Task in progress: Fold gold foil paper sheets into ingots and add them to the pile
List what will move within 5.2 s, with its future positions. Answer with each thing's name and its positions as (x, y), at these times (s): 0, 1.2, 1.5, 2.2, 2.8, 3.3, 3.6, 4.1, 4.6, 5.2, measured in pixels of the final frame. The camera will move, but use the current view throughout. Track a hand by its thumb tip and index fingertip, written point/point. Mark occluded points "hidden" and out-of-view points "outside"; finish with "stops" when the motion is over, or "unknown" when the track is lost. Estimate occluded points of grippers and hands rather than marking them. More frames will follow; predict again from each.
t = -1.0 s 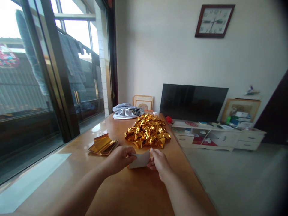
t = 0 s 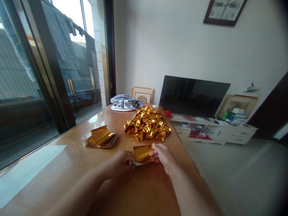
gold foil sheet with white back: (144, 155) (143, 151) (141, 155) (139, 148) (148, 159) (148, 162) (150, 163) (150, 164) (148, 163) (141, 155)
left hand: (131, 168)/(137, 171) (137, 151)/(132, 156) (140, 151)/(136, 157) (131, 150)/(130, 152) (138, 174)/(141, 172) (148, 183)/(146, 183) (150, 183)/(148, 184) (150, 183)/(149, 184) (142, 172)/(145, 169) (138, 170)/(138, 169)
right hand: (153, 144)/(152, 150) (145, 153)/(146, 157) (138, 158)/(136, 161) (146, 148)/(144, 152) (158, 143)/(155, 144) unknown

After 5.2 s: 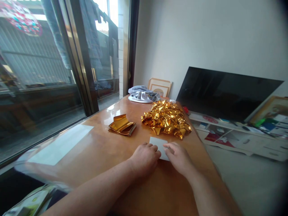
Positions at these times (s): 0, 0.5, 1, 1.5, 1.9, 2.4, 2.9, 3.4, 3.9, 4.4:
left hand: (156, 161)/(156, 160) (155, 159)/(156, 161) (153, 159)/(155, 160) (152, 154)/(149, 158) (154, 151)/(149, 158) (157, 154)/(150, 158) (154, 154)/(150, 157) (157, 152)/(151, 156) (157, 154)/(151, 156) (157, 155)/(152, 157)
right hand: (166, 150)/(162, 147) (167, 162)/(166, 162) (167, 162)/(171, 167) (169, 159)/(173, 164) (168, 159)/(171, 163) (167, 157)/(170, 161) (169, 158)/(173, 161) (173, 159)/(180, 164) (176, 161)/(179, 164) (176, 161)/(178, 164)

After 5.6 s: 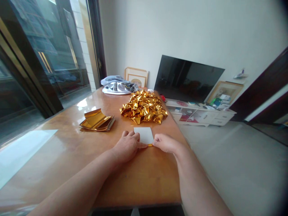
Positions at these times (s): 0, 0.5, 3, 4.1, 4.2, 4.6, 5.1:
left hand: (142, 147)/(149, 147) (143, 147)/(149, 147) (133, 147)/(137, 147) (134, 145)/(136, 146) (133, 145)/(136, 146) (136, 146)/(136, 146) (135, 146)/(135, 146)
right hand: (155, 145)/(157, 146) (158, 138)/(157, 143) (141, 146)/(137, 139) (135, 151)/(141, 146) (135, 151)/(141, 146) (138, 151)/(144, 148) unknown

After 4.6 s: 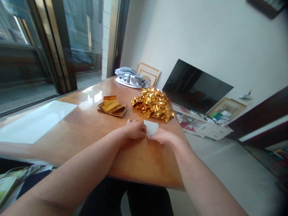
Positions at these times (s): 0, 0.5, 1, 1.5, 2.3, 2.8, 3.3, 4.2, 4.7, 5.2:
gold foil sheet with white back: (151, 128) (152, 129) (152, 129) (156, 126) (152, 117) (156, 129) (155, 131) stops
left hand: (145, 135)/(144, 135) (145, 136)/(144, 136) (144, 135)/(143, 136) (148, 120)/(143, 125) (148, 125)/(148, 125) (150, 136)/(151, 137) (148, 135)/(148, 137) (145, 134)/(147, 135) (144, 134)/(147, 134) (145, 132)/(149, 133)

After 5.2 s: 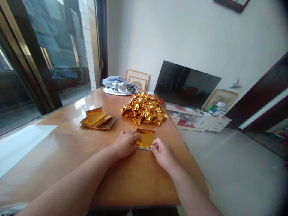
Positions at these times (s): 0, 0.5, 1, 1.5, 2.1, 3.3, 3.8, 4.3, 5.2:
gold foil sheet with white back: (145, 139) (146, 139) (146, 139) (147, 140) (146, 139) (144, 138) (145, 140) (146, 139) (144, 132)
left hand: (135, 143)/(140, 142) (141, 150)/(144, 151) (142, 150)/(146, 151) (141, 150)/(144, 152) (136, 146)/(141, 149) (133, 146)/(138, 147) (135, 147)/(138, 147) (134, 147)/(138, 147) (144, 138)/(143, 138)
right hand: (153, 147)/(154, 148) (155, 147)/(154, 148) (153, 151)/(150, 142) (156, 160)/(155, 149) (154, 157)/(149, 153) (143, 155)/(136, 153) (157, 158)/(149, 154) (158, 148)/(153, 145) (147, 141)/(147, 143)

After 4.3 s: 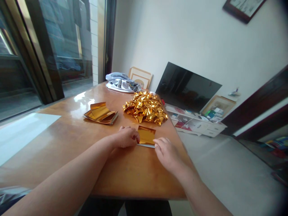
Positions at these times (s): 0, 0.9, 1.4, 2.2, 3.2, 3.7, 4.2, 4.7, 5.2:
gold foil sheet with white back: (147, 136) (147, 129) (148, 131) (148, 138) stops
left hand: (135, 143)/(138, 144) (146, 135)/(145, 135) (139, 136)/(141, 134) (144, 144)/(143, 143) (139, 142)/(139, 143) (139, 140)/(139, 141) (138, 141)/(139, 142) (138, 140)/(144, 140) (144, 144)/(146, 145)
right hand: (158, 146)/(154, 143) (149, 138)/(149, 141) (163, 129)/(155, 131) (150, 147)/(149, 146) (154, 147)/(151, 146) (153, 144)/(152, 144) (152, 144)/(153, 143) stops

